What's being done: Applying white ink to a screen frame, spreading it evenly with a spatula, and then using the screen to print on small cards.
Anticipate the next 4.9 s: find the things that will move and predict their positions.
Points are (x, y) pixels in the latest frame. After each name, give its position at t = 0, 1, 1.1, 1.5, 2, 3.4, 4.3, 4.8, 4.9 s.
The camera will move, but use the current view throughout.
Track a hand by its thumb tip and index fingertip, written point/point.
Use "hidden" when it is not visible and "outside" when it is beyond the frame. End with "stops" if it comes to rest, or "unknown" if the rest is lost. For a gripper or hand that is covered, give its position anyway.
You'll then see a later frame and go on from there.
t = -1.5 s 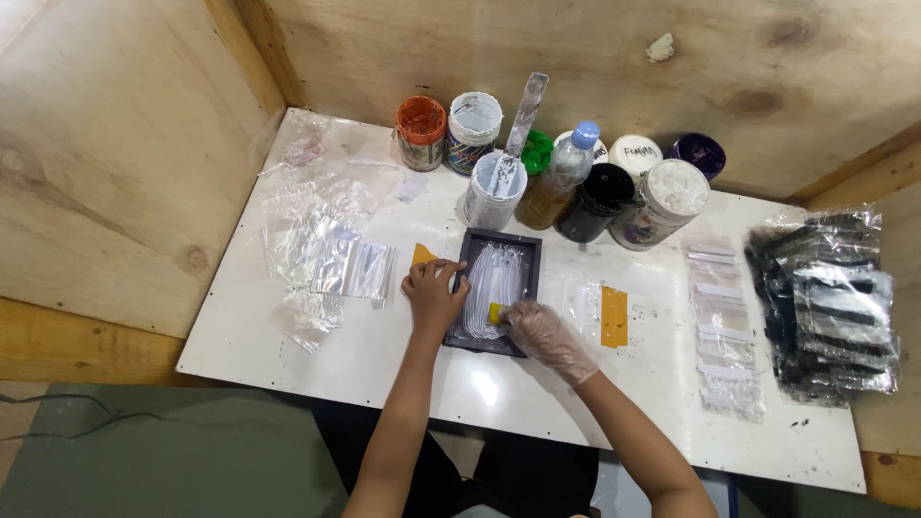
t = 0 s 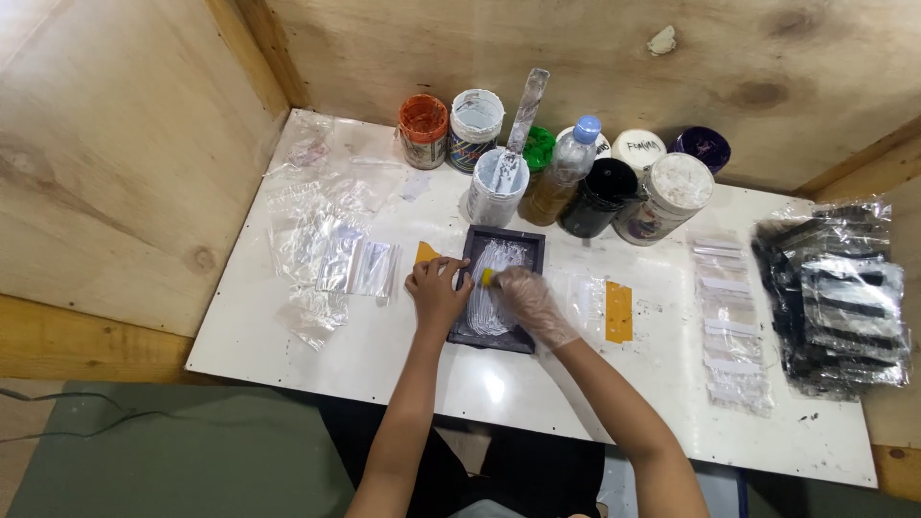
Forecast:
dark screen printing frame: (498, 289) (496, 289) (495, 289) (495, 287) (496, 287) (544, 291) (451, 283) stops
small yellow squeegee: (489, 278) (514, 240) (514, 240) (514, 240) (514, 240) (578, 243) (477, 237) stops
left hand: (465, 277)/(466, 266) (463, 278)/(464, 267) (462, 277)/(464, 267) (454, 274)/(458, 259) (453, 277)/(459, 265) (450, 279)/(454, 267) (421, 261)/(418, 252) stops
right hand: (498, 291)/(497, 287) (526, 235)/(524, 222) (533, 246)/(534, 236) (519, 325)/(541, 299) (524, 307)/(538, 296) (575, 314)/(587, 305) (482, 299)/(494, 289) (490, 297)/(502, 289) (498, 280)/(506, 273)

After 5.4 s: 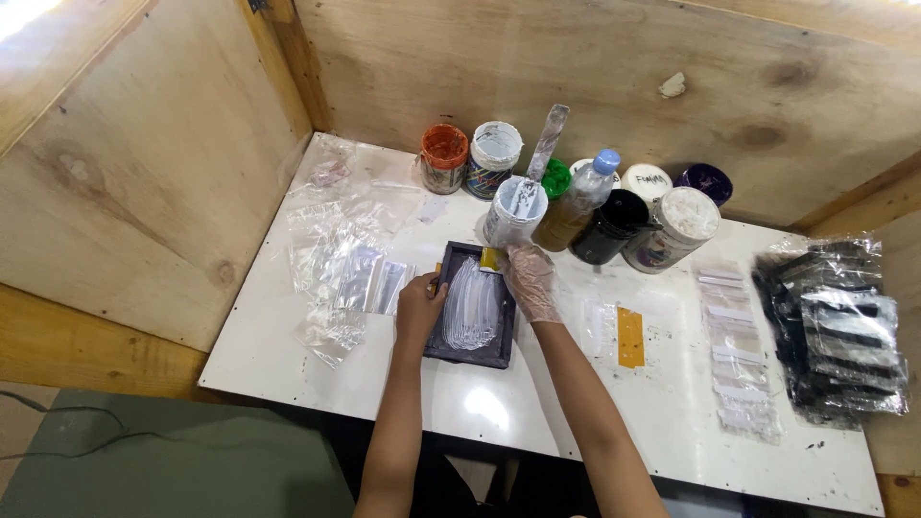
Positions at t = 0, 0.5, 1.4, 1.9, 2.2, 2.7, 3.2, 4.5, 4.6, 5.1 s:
small yellow squeegee: (492, 259) (488, 266) (474, 322) (473, 306) (474, 330) (462, 291) (472, 322) (480, 306) (484, 309) (473, 300)
right hand: (496, 256)/(502, 249) (497, 269)/(501, 261) (479, 333)/(482, 335) (479, 310)/(489, 313) (477, 330)/(482, 328) (458, 302)/(473, 304) (475, 333)/(470, 330) (487, 305)/(485, 303) (492, 307)/(489, 305) (480, 304)/(478, 294)

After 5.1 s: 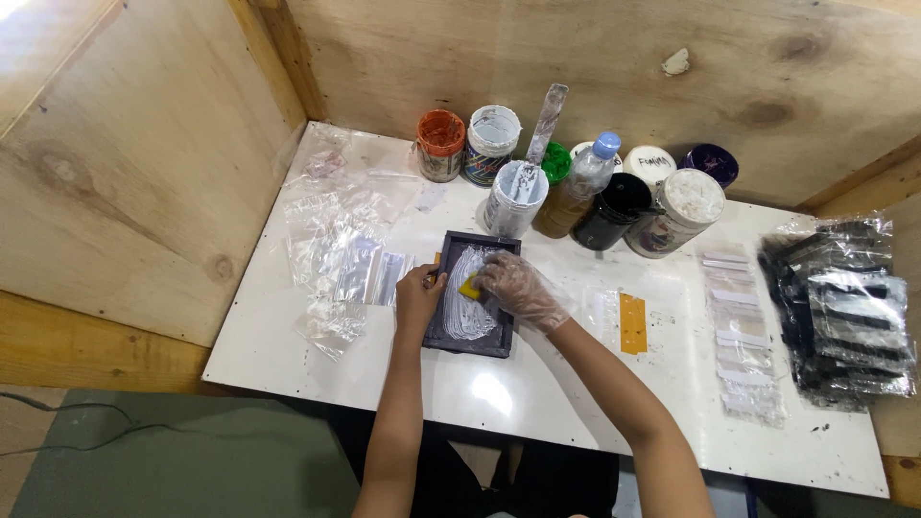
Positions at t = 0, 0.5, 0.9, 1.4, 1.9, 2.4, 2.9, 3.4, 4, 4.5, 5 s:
small yellow squeegee: (472, 288) (480, 263) (471, 299) (471, 290) (467, 337) (473, 260) (470, 321) (481, 250) (489, 245) stops
clear plastic strip: (576, 302) (576, 302) (576, 302) (576, 302) (576, 302) (576, 302) (576, 302) (576, 302) (576, 302) (576, 302) (646, 313)
left hand: (443, 275)/(437, 268) (441, 275)/(437, 268) (440, 276)/(436, 268) (438, 276)/(435, 268) (438, 277)/(434, 269) (438, 275)/(433, 268) (437, 275)/(434, 268) (437, 275)/(432, 268) (437, 275)/(432, 268) (446, 273)/(443, 253) (479, 237)/(481, 232)
right hand: (480, 292)/(477, 282) (484, 277)/(490, 267) (487, 306)/(490, 307) (471, 296)/(480, 293) (481, 341)/(481, 340) (476, 264)/(473, 258) (485, 327)/(486, 319) (488, 253)/(488, 246) (552, 246)/(551, 234) (650, 301)/(655, 283) (653, 307)/(659, 291)

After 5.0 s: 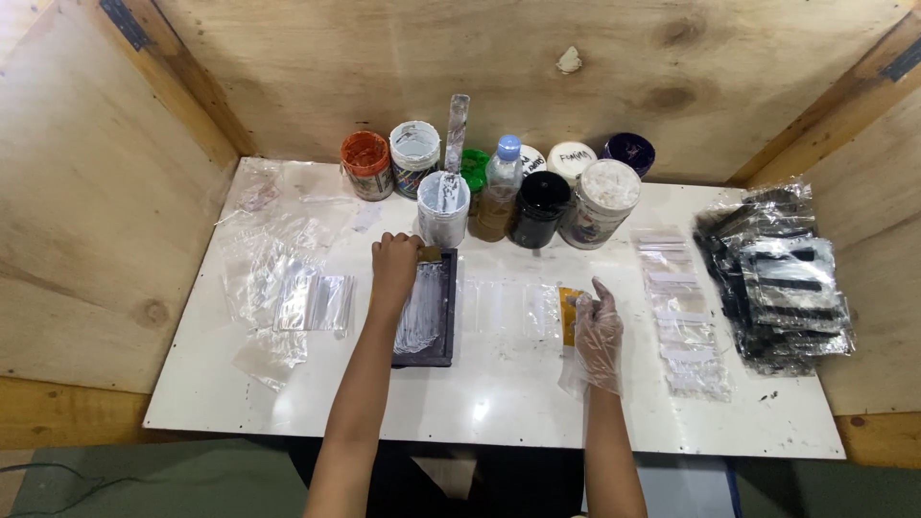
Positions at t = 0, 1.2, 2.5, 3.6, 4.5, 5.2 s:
dark screen printing frame: (420, 307) (411, 310) (360, 302) (358, 332) (377, 361) (385, 354)
small yellow squeegee: (429, 255) (424, 258) (362, 240) (362, 270) (392, 298) (396, 295)
clear plastic strip: (497, 311) (505, 311) (487, 311) (484, 312) (508, 308) (528, 312)
left hand: (418, 252)/(420, 247) (372, 294)/(365, 289) (324, 299)/(315, 295) (323, 329)/(312, 323) (341, 348)/(334, 340) (390, 303)/(372, 294)
right hand: (586, 299)/(591, 283) (569, 307)/(576, 280) (550, 314)/(563, 282) (551, 301)/(576, 268) (595, 300)/(611, 271) (618, 297)/(635, 272)

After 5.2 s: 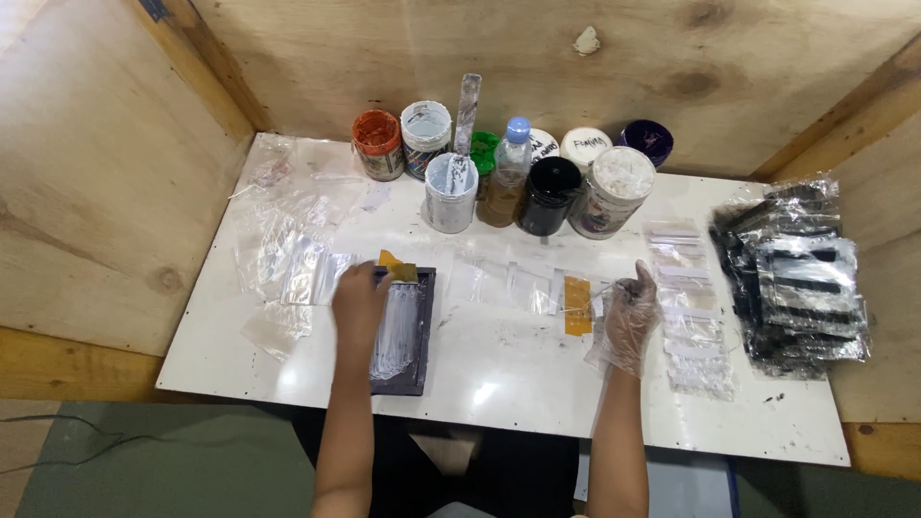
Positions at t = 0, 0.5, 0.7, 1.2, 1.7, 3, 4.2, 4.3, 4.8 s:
clear plastic strip: (521, 289) (531, 289) (543, 282) (651, 281) (691, 276) (681, 293) (687, 293) stops
left hand: (392, 278)/(375, 267) (460, 259)/(461, 256) (478, 249)/(478, 245) (626, 213)/(627, 206) (686, 207)/(689, 205) (681, 314)/(698, 307) (675, 355)/(677, 354) (674, 356)/(677, 354) (659, 348)/(662, 338)
right hand: (623, 285)/(642, 260) (629, 291)/(649, 265) (632, 289)/(657, 267) (690, 317)/(726, 309) (739, 343)/(759, 334) (715, 342)/(743, 341) (726, 351)/(750, 351) (729, 354)/(750, 354) (739, 331)/(772, 336)

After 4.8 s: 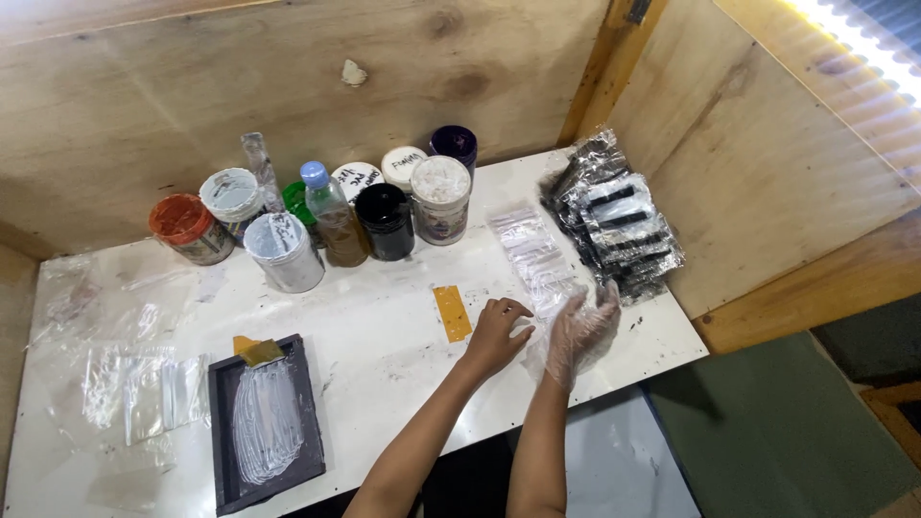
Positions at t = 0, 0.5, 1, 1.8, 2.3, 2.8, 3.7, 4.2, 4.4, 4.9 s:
dark screen printing frame: (266, 423) (266, 423) (266, 423) (266, 423) (266, 423) (266, 423) (281, 417) (390, 349) (447, 324) (489, 301)
small yellow squeegee: (262, 353) (262, 353) (262, 353) (262, 353) (262, 353) (262, 353) (275, 352) (384, 290) (444, 267) (481, 249)
left hand: (531, 330)/(531, 319) (456, 324)/(461, 315) (453, 347)/(459, 338) (440, 376)/(444, 366) (436, 378)/(441, 367) (431, 377)/(436, 365) (226, 443)/(213, 433) (347, 366)/(336, 349) (407, 333)/(397, 316) (454, 313)/(441, 298)
right hand: (583, 289)/(607, 283) (478, 238)/(504, 216) (468, 249)/(507, 223) (566, 284)/(596, 262) (533, 268)/(567, 240) (562, 260)/(590, 238) (285, 399)/(302, 379) (399, 323)/(415, 320) (462, 301)/(474, 304) (510, 279)/(519, 284)

